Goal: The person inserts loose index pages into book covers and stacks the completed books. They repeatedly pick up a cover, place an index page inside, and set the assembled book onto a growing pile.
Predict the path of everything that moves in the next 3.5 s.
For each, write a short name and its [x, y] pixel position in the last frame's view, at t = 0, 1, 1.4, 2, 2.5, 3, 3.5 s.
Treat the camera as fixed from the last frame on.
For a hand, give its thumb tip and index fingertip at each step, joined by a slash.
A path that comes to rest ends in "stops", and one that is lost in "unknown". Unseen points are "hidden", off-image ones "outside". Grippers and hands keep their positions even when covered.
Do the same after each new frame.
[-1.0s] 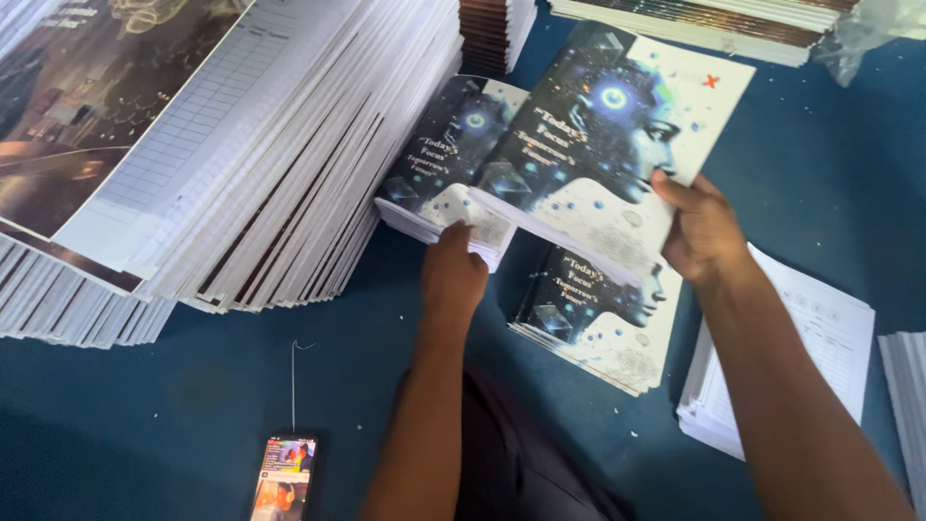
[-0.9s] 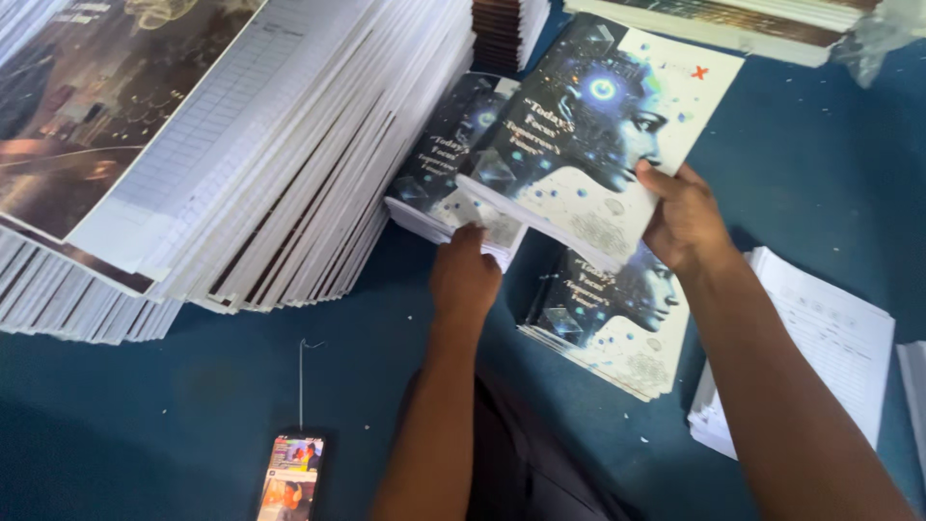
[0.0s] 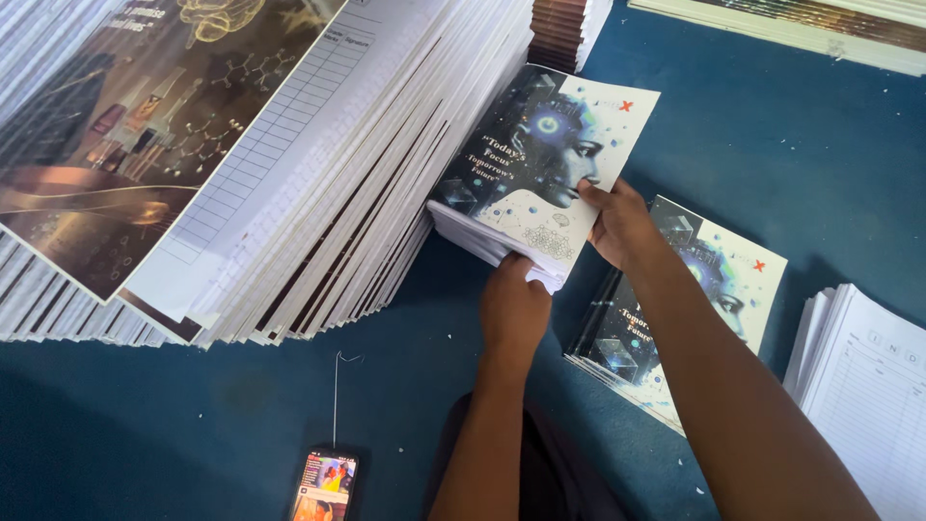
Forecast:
book with blue robot-face cover: [547, 166] [545, 166] [544, 170] [547, 169] [542, 174] [549, 176] [569, 178]
left hand: [532, 281]/[532, 263] [543, 251]/[529, 274] [547, 252]/[527, 265] [542, 186]/[513, 135] [540, 219]/[517, 167] [540, 216]/[518, 163] [636, 225]/[630, 211]
right hand: [583, 182]/[577, 172] [579, 185]/[603, 186] [573, 195]/[621, 172] [574, 191]/[608, 177] [568, 196]/[615, 162] [630, 215]/[661, 185] [806, 392]/[823, 369]

